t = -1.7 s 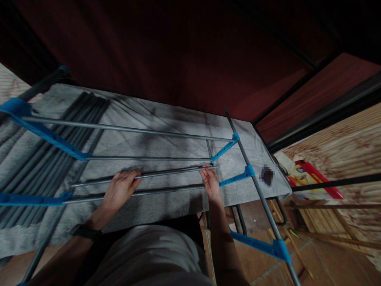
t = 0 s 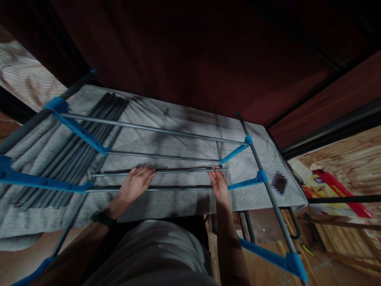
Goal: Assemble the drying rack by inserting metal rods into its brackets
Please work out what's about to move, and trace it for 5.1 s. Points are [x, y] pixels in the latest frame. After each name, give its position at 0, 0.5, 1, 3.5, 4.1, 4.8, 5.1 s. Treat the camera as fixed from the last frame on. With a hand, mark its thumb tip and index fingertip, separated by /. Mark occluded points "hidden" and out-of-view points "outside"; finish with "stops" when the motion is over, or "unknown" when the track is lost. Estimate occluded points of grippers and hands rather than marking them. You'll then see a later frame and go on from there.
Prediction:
gray metal rod: [163, 170] [165, 172] [167, 171] [167, 165] [163, 163] [155, 161] [135, 159]
left hand: [154, 176]/[156, 173] [154, 177]/[157, 174] [142, 175]/[146, 172] [142, 163]/[138, 158] [156, 165]/[152, 160] [167, 163]/[160, 152] [169, 166]/[158, 147]
right hand: [217, 171]/[218, 171] [217, 172]/[219, 172] [219, 173]/[222, 175] [219, 174]/[220, 173] [220, 172]/[221, 173] [209, 170]/[212, 171] [189, 169]/[188, 170]

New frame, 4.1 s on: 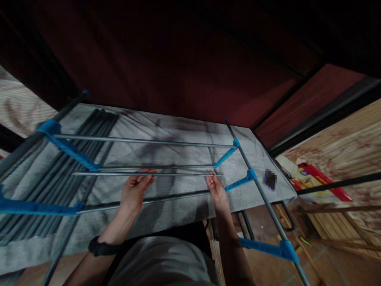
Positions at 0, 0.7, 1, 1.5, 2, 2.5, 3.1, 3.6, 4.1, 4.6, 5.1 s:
gray metal rod: [158, 174] [151, 172] [131, 172] [126, 132] [213, 148] [168, 174] [146, 181] [153, 180] [159, 179] [159, 179] [159, 176]
left hand: [153, 176]/[147, 172] [163, 173]/[156, 163] [166, 175]/[154, 158] [155, 169]/[149, 150] [153, 174]/[163, 158] [129, 187]/[148, 170] [135, 186]/[147, 176] [128, 187]/[139, 178] [116, 187]/[130, 178] [129, 187]/[131, 184] [129, 189]/[130, 187]
right hand: [214, 176]/[216, 177] [204, 176]/[207, 176] [185, 176]/[184, 178] [190, 181]/[188, 180] [208, 176]/[207, 175] [204, 179]/[203, 176] [202, 181]/[203, 177] unknown

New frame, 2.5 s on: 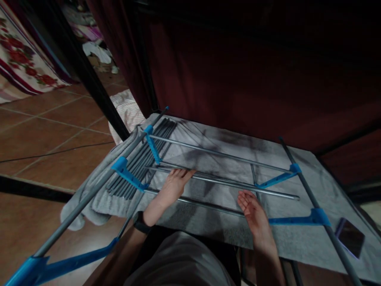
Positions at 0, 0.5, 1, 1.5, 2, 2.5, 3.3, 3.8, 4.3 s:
gray metal rod: [211, 180] [191, 181] [196, 182] [201, 182] [201, 182] [202, 179] stops
left hand: [180, 182]/[196, 171] [183, 182]/[193, 176] [177, 181]/[186, 176] [170, 179]/[180, 174] [178, 181]/[179, 180] [178, 183]/[177, 182] [180, 183]/[180, 178] stops

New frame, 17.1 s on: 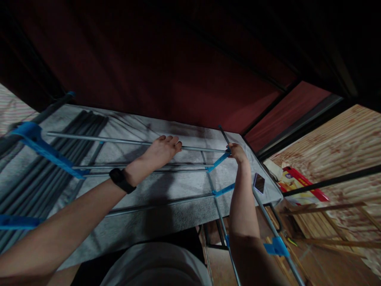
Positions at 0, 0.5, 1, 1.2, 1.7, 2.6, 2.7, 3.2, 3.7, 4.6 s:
gray metal rod: [150, 144] [149, 145] [147, 147] [148, 148] [147, 148] [148, 148] [148, 149] [148, 149] [147, 149] [157, 148]
right hand: [229, 144]/[225, 148] [230, 145]/[225, 147] [229, 144]/[225, 148] [229, 144]/[225, 148] [229, 144]/[225, 147] [229, 144]/[225, 148] [229, 144]/[225, 148] [229, 144]/[225, 147] [229, 144]/[225, 147] [221, 147]/[224, 140]

